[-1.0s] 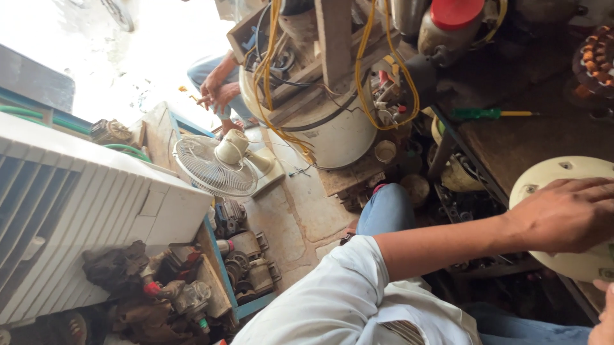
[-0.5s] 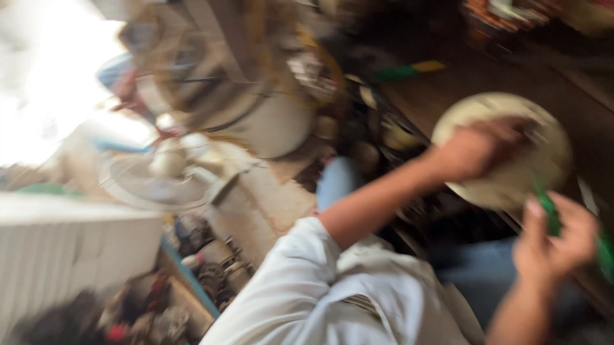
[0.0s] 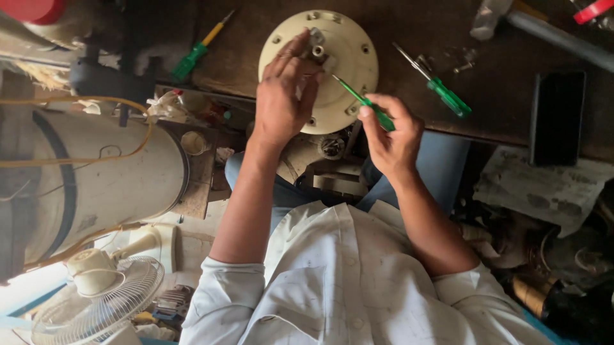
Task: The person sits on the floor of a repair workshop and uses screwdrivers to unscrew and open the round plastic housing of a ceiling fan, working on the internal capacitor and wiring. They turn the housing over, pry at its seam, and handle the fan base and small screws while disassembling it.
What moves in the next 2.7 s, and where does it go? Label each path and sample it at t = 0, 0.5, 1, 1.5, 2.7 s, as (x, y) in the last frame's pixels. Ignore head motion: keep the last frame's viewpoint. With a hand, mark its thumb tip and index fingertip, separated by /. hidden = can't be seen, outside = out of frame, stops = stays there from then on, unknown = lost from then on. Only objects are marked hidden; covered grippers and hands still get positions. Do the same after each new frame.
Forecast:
small green screwdriver with green shaft: (367, 103) (360, 97) (370, 90) (372, 89) (386, 69)
left hand: (319, 75)/(316, 66) (316, 75)/(314, 67) (320, 75)/(317, 66) (323, 75)/(320, 65) (338, 57)/(328, 28)
right hand: (365, 108)/(370, 98) (365, 99)/(361, 99) (366, 95)/(371, 85) (368, 92)/(375, 81) (385, 82)/(387, 72)

